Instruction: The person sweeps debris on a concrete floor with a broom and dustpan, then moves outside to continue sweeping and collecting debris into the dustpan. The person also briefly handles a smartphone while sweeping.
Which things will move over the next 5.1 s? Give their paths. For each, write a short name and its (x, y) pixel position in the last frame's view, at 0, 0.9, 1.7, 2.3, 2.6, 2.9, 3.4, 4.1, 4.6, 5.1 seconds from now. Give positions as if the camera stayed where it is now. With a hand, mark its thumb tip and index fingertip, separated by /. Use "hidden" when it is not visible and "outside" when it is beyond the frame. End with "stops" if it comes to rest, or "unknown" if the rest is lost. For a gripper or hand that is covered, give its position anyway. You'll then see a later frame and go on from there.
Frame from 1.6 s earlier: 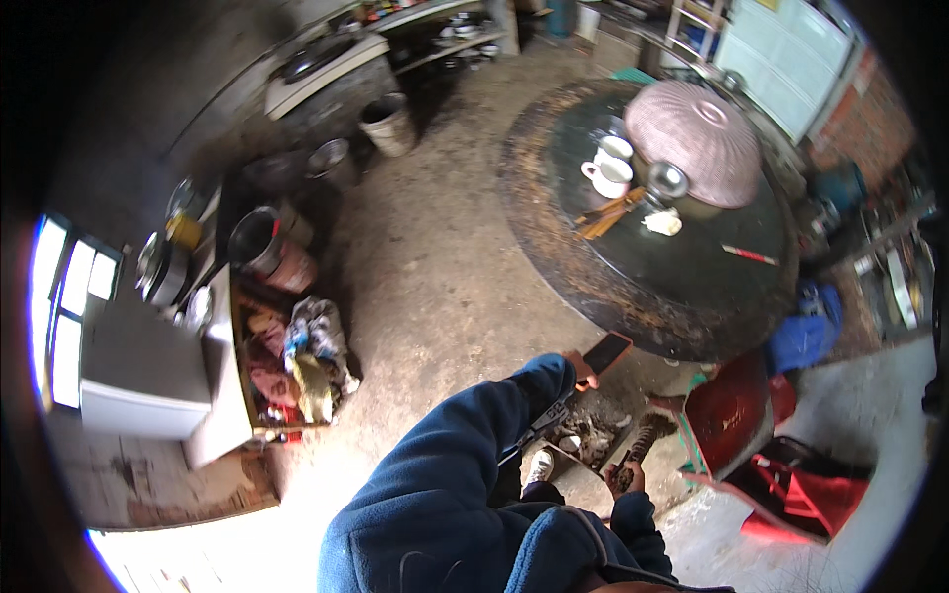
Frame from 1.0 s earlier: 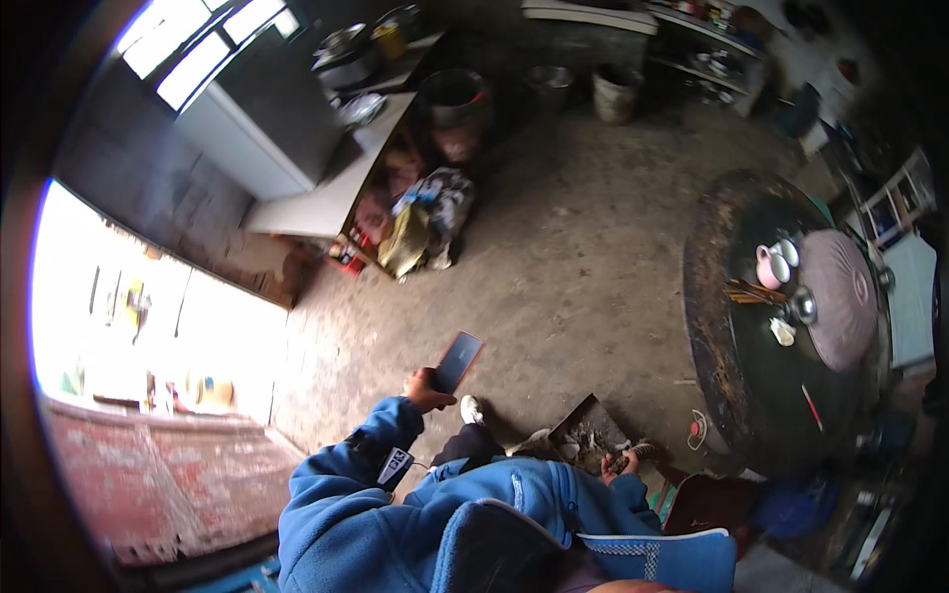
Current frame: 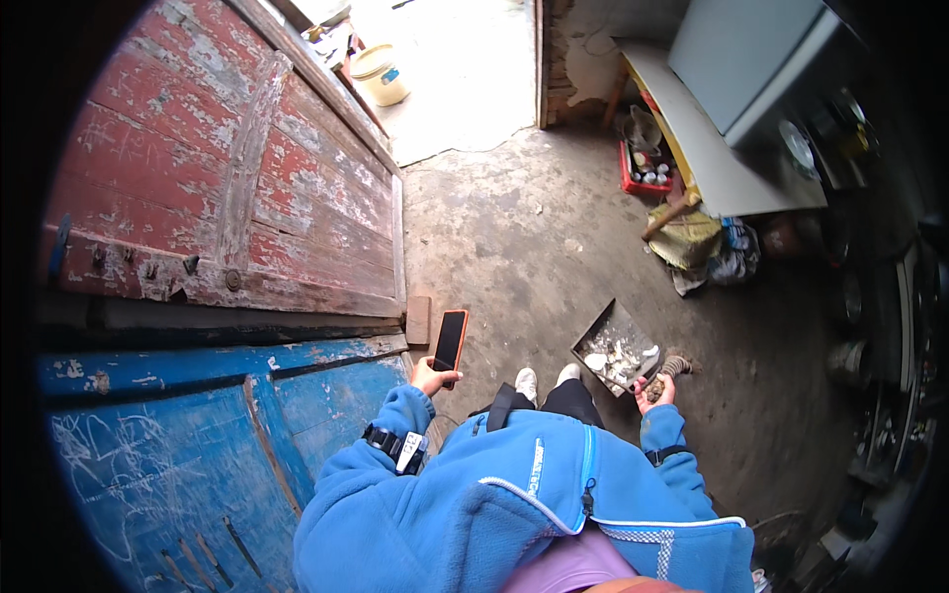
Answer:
smartphone in orange case: (449, 341) (369, 199) (365, 64) (374, 14) outside outside outside outside stops
long-handled metal dustpan: (615, 348) (463, 148) (433, 44) (454, 5) outside outside outside outside outside outside
short straw broom: (664, 377) (496, 116) (450, 24) outside outside outside outside outside outside outside
left hand: (457, 374)/(448, 368) (395, 236)/(387, 238) (379, 90)/(373, 94) (380, 29)/(372, 37) (393, 11)/(385, 18) outside/(394, 3) outside outside outside outside
right hand: (660, 373)/(650, 375) (484, 119)/(479, 131) (442, 28)/(441, 35) outside outside outside outside outside outside outside

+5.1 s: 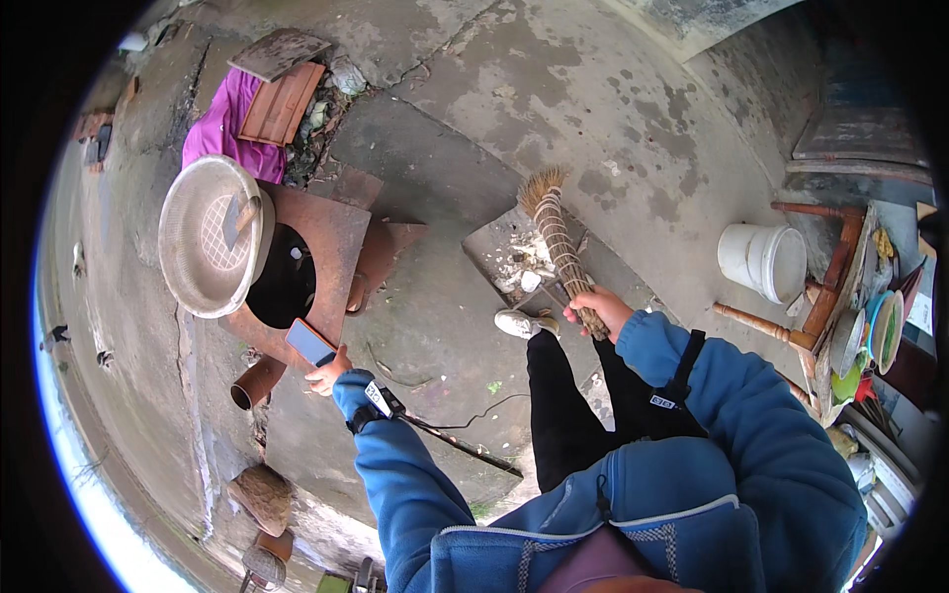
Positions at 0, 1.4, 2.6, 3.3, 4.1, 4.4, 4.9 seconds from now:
long-handled metal dustpan: (519, 255) (549, 237) (530, 251) (532, 242) (484, 167) (480, 160) (477, 160)
short straw broom: (558, 245) (657, 181) (607, 164) (566, 193) (531, 134) (582, 13) outside
left hand: (343, 345)/(307, 375) (512, 327)/(518, 355) (532, 327)/(528, 352) (529, 321)/(526, 345) (486, 246)/(494, 274) (480, 231)/(487, 262) (480, 225)/(490, 250)
right hand: (575, 299)/(572, 301) (654, 236)/(663, 217) (660, 220)/(650, 188) (639, 233)/(618, 204) (616, 152)/(591, 130) (608, 39)/(605, 31) outside

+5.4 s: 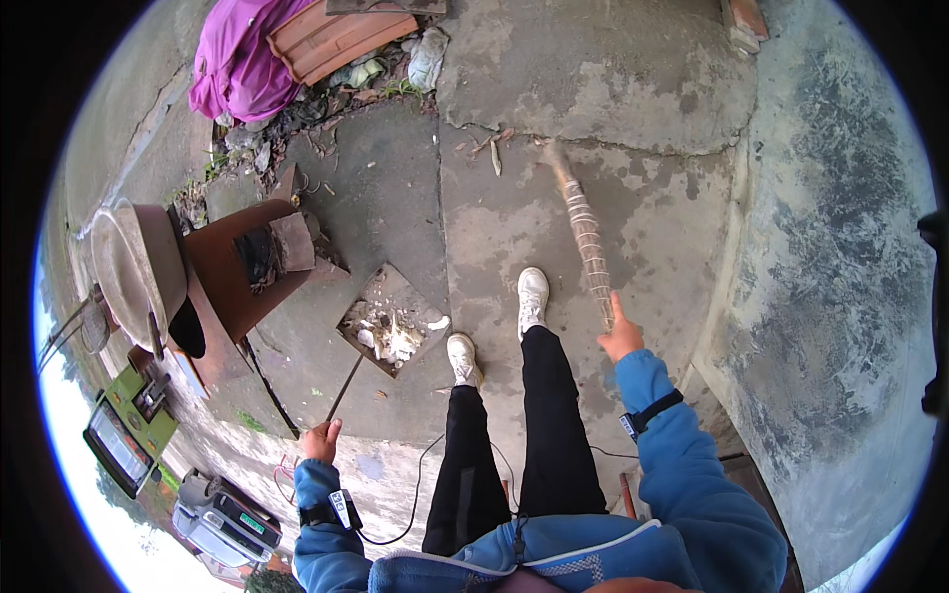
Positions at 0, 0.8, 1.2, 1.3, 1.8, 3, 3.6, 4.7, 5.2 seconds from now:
long-handled metal dustpan: (393, 319) (365, 320) (355, 327) (355, 329) (345, 337) (346, 309) (341, 320) (337, 399) (332, 407)
short straw broom: (584, 231) (515, 187) (449, 267) (463, 216) (414, 293) (309, 181) (329, 149) (425, 359) (358, 278)
left hand: (338, 421)/(331, 430) (334, 429)/(334, 436) (327, 418)/(329, 424) (328, 420)/(331, 427) (332, 413)/(338, 424) (349, 429)/(351, 443) (349, 428)/(352, 441) (351, 438)/(363, 448) (347, 450)/(361, 461)
right hand: (605, 332)/(619, 285) (538, 281)/(547, 235) (523, 342)/(511, 293) (520, 298)/(515, 248) (499, 351)/(477, 306) (378, 194)/(354, 182) (395, 170)/(371, 152) (489, 407)/(478, 367) (423, 298)/(396, 274)

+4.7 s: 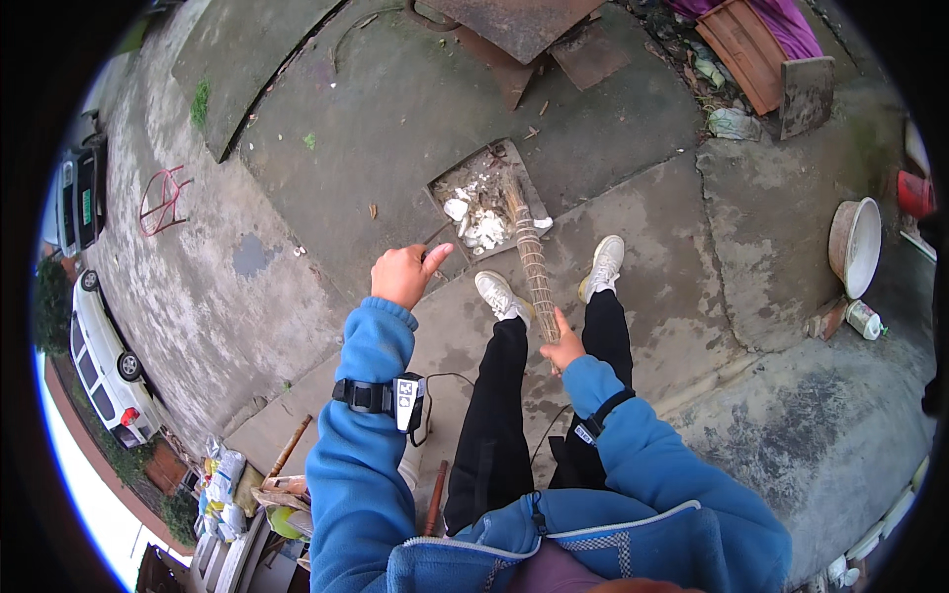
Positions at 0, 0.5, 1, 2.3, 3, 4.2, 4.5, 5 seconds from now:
long-handled metal dustpan: (486, 199) (452, 194) (433, 201) (389, 220) (363, 236) (250, 203) (233, 199) (224, 167)
short straw broom: (529, 252) (565, 139) (579, 171) (577, 230) (537, 260) (444, 219) (384, 184) (323, 183)
left hand: (450, 250)/(422, 267) (409, 251)/(389, 275) (387, 255)/(371, 280) (369, 262)/(364, 282) (360, 287)/(366, 307) (180, 308)/(189, 323) (154, 291)/(160, 302) (143, 252)/(146, 264)
right hand: (548, 345)/(564, 305) (592, 218)/(596, 180) (602, 267)/(611, 219) (576, 312)/(602, 276) (597, 372)/(596, 318) (423, 274)/(426, 278) (376, 269)/(385, 264) (307, 246)/(324, 242)

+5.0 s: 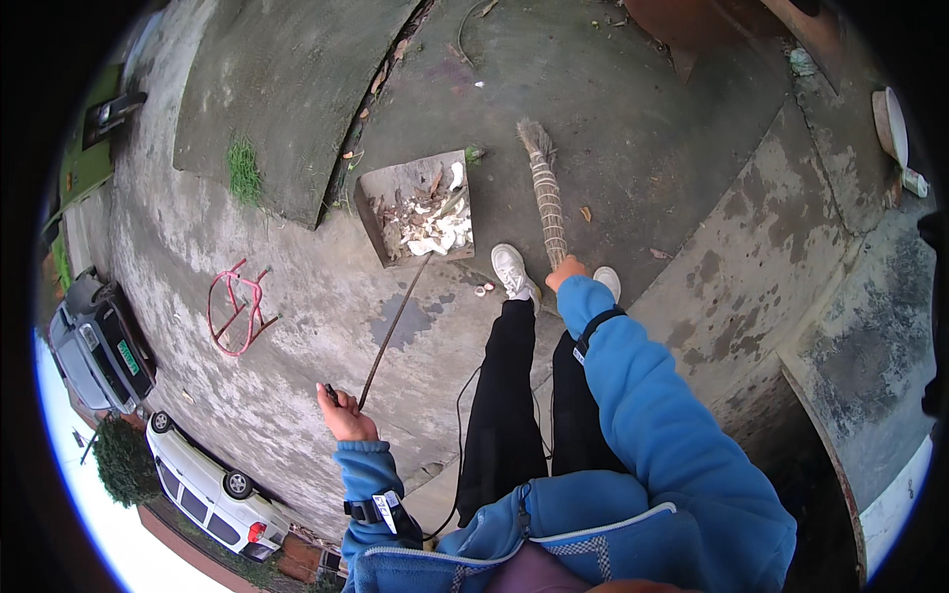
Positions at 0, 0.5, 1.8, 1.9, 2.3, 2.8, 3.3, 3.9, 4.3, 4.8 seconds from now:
long-handled metal dustpan: (417, 208) (389, 249) (372, 312) (368, 312) (366, 316) (408, 323) (421, 354) (408, 359) (390, 353) (354, 339)
short straw broom: (546, 196) (661, 297) (519, 383) (530, 392) (507, 399) (524, 392) (514, 386) (432, 345) (499, 364) (389, 324)
left hand: (316, 384)/(332, 398) (281, 375)/(297, 386) (261, 370)/(267, 381) (260, 372)/(266, 384) (256, 378)/(262, 391) (274, 382)/(281, 396) (314, 389)/(318, 395) (347, 380)/(341, 393) (331, 383)/(333, 390) (308, 363)/(311, 377)
right hand: (561, 273)/(575, 261) (620, 324)/(622, 328) (477, 412)/(482, 412) (490, 410)/(492, 410) (470, 429)/(474, 429) (486, 424)/(491, 421) (486, 429)/(491, 425) (431, 401)/(442, 394) (470, 406)/(477, 404) (397, 373)/(406, 367)

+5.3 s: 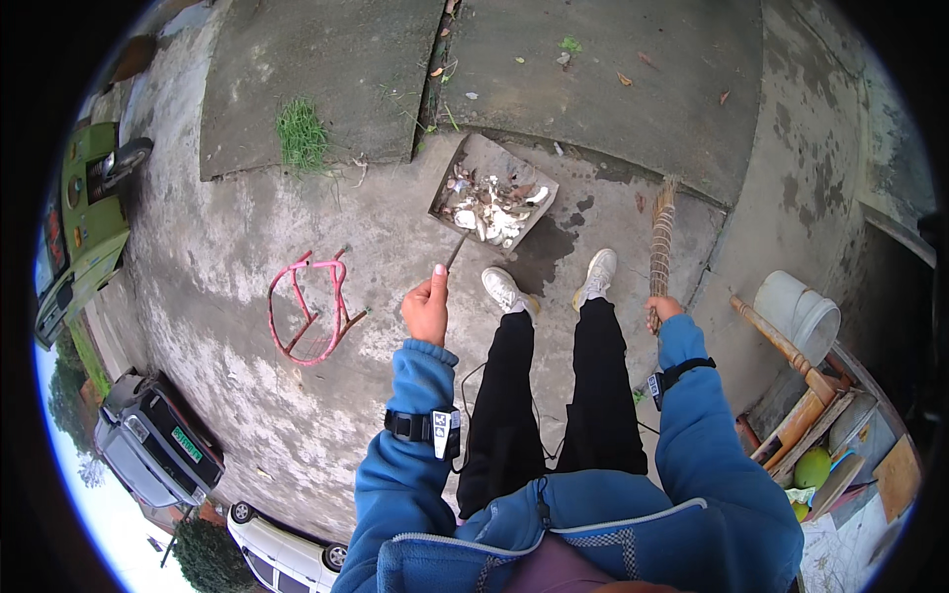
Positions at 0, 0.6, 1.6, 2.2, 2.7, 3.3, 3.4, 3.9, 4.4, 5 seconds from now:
long-handled metal dustpan: (492, 193) (475, 187) (467, 109) (486, 43) (479, 43) (454, 41) (456, 42) (433, 53) (362, 39) (345, 33)
short straw broom: (661, 245) (511, 237) (692, 117) (623, 87) (556, 137) outside (566, 17) (558, 39) outside outside
left hand: (440, 267)/(445, 300) (422, 244)/(419, 277) (395, 209)/(402, 253) (434, 95)/(434, 140) (435, 97)/(437, 143) (415, 114)/(429, 155) (412, 114)/(426, 154) (410, 122)/(422, 162) (325, 155)/(345, 191) (260, 142)/(279, 154)
right hand: (646, 302)/(649, 303) (553, 309)/(560, 299) (688, 171)/(690, 175) (669, 165)/(674, 155) (638, 184)/(640, 169) (631, 39)/(638, 42) (611, 71)/(617, 65) (641, 100)/(647, 86) outside outside

